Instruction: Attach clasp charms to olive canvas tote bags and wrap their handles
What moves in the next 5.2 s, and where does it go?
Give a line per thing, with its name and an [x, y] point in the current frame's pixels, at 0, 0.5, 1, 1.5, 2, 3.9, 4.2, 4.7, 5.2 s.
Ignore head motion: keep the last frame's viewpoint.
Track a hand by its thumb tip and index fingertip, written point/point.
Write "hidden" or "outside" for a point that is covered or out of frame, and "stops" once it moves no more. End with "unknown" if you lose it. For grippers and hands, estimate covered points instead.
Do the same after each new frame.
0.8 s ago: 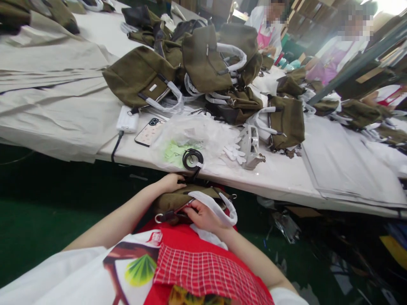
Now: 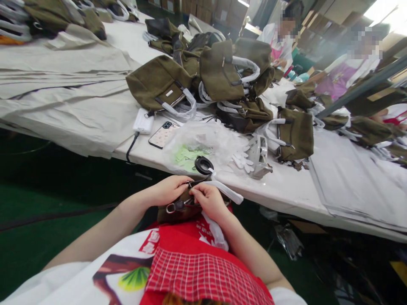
olive canvas tote bag with white-wrapped handles: [183, 206] [183, 204] [189, 193] [190, 196] [189, 198] [187, 194] [185, 194] [176, 199] [181, 196]
coiled dark shoulder strap: [203, 166] [203, 166] [203, 166] [203, 166] [203, 166] [203, 159] [189, 135] [181, 180] hidden
left hand: [189, 185]/[196, 187] [182, 188]/[187, 186] [187, 176]/[185, 179] [196, 178]/[197, 169] [199, 182]/[201, 184] [208, 156]/[200, 165] [189, 139]/[185, 145] [179, 186]/[178, 189] [186, 189]/[183, 194]
right hand: [193, 191]/[191, 198] [188, 189]/[185, 196] [200, 184]/[198, 180] [206, 179]/[201, 179] [204, 183]/[202, 183] [203, 207]/[204, 206] [202, 209]/[204, 207] [183, 211]/[183, 210] [203, 191]/[202, 192]

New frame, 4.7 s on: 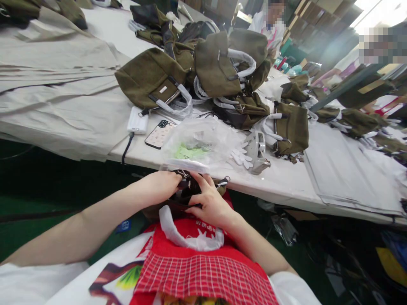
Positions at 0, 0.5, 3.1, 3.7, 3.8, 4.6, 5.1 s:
olive canvas tote bag with white-wrapped handles: [178, 200] [184, 196] [182, 191] [177, 185] stops
leopard-print clasp charm with beaded cord: hidden hidden [240, 98] [224, 189] [221, 192] [221, 195] [221, 197]
left hand: [180, 187]/[179, 189] [188, 190]/[185, 194] [181, 165]/[174, 169] [189, 194]/[198, 187] [200, 203]/[211, 200] [214, 199]/[217, 189] [222, 197]/[224, 185]
right hand: [186, 212]/[187, 211] [205, 191]/[204, 192] [238, 96]/[232, 100] [237, 179]/[229, 183] [237, 181]/[229, 185] [239, 183]/[230, 193] [222, 203]/[219, 195]

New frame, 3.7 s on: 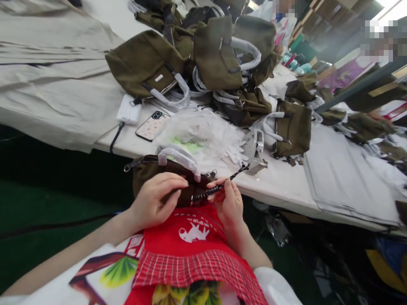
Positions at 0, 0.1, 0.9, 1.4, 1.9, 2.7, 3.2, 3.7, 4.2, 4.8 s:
olive canvas tote bag with white-wrapped handles: [167, 180] [167, 180] [167, 180] [167, 180] [167, 180] [167, 180] [167, 183] [172, 186] [171, 184] [171, 189]
leopard-print clasp charm with beaded cord: [213, 190] [210, 192] [210, 196] [210, 198] [213, 199] [208, 210] [208, 209] [202, 203] [199, 191] [195, 187]
left hand: [174, 192]/[185, 186] [186, 203]/[198, 200] [200, 200]/[207, 188] [210, 198]/[215, 185] [209, 201]/[214, 198] [208, 194]/[205, 199] [199, 186]/[196, 181] [201, 171]/[194, 173] [196, 179]/[193, 182] [190, 168]/[184, 173]
right hand: [228, 179]/[220, 183] [228, 181]/[219, 185] [231, 184]/[221, 193] [211, 203]/[208, 195] [217, 200]/[215, 203] [210, 198]/[207, 198] [207, 196]/[206, 200] [198, 189]/[197, 193] [196, 179]/[195, 182] [195, 176]/[194, 179]

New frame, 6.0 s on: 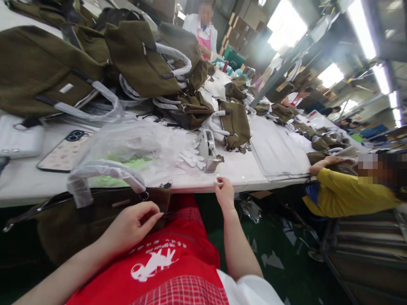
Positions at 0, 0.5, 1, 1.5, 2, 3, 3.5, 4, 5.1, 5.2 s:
leopard-print clasp charm with beaded cord: [146, 203] hidden hidden hidden [146, 211] [146, 211] [150, 214] [146, 219] [141, 224] [141, 224]
thin tag string: hidden [207, 187] [208, 186] [220, 186] [201, 209] [175, 216] [154, 217] [150, 213] stops
left hand: [160, 215]/[157, 219] [192, 184]/[193, 171] [192, 186]/[190, 170] [191, 189]/[189, 168] [190, 214]/[194, 209] [151, 230]/[145, 245] [144, 215]/[147, 216] [149, 216]/[153, 207] [140, 217]/[145, 209] [140, 215]/[144, 209]
right hand: [216, 183]/[217, 180] [216, 180]/[214, 181] [225, 182]/[224, 184] [248, 182]/[246, 183] [211, 210]/[209, 213] [196, 210]/[192, 206] [161, 221]/[160, 225] [152, 216]/[152, 219] [162, 216]/[157, 218] [162, 216]/[157, 218]

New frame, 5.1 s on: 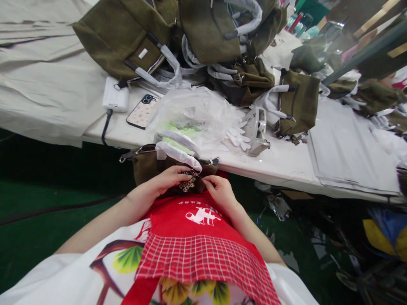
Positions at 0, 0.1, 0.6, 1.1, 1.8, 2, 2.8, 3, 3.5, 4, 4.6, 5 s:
leopard-print clasp charm with beaded cord: [188, 183] [187, 183] [187, 182] [189, 180] [190, 180] [189, 179] [193, 180] [193, 180] [194, 175] hidden hidden hidden
left hand: [189, 177]/[191, 172] [188, 176]/[191, 171] [189, 174]/[191, 170] [190, 175]/[192, 169] [192, 171]/[193, 177] [193, 170]/[195, 175] [192, 173]/[195, 175] [193, 170]/[196, 175] [194, 168]/[193, 172] [198, 173]/[199, 172] [199, 174]/[199, 171] [196, 173]/[197, 175]
right hand: [205, 182]/[200, 182] [205, 182]/[200, 182] [203, 180]/[198, 179] [203, 178]/[197, 177] [200, 176]/[196, 176] [199, 176]/[195, 175] [198, 176]/[195, 179] [197, 176]/[193, 179] [200, 170]/[199, 176] [200, 171]/[200, 177] [199, 174]/[196, 173] [199, 171]/[197, 169]

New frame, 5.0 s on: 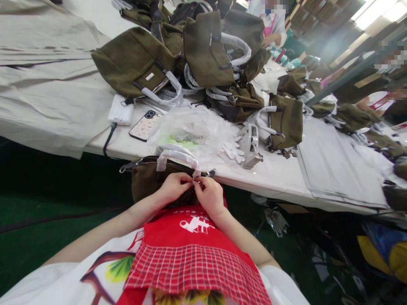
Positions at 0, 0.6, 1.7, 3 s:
left hand: [193, 184]/[194, 186] [194, 182]/[194, 180] [198, 189]/[198, 191] [200, 195]/[197, 201]
right hand: [196, 182]/[194, 180] [199, 180]/[197, 181] [206, 192]/[200, 191] [199, 199]/[201, 203]

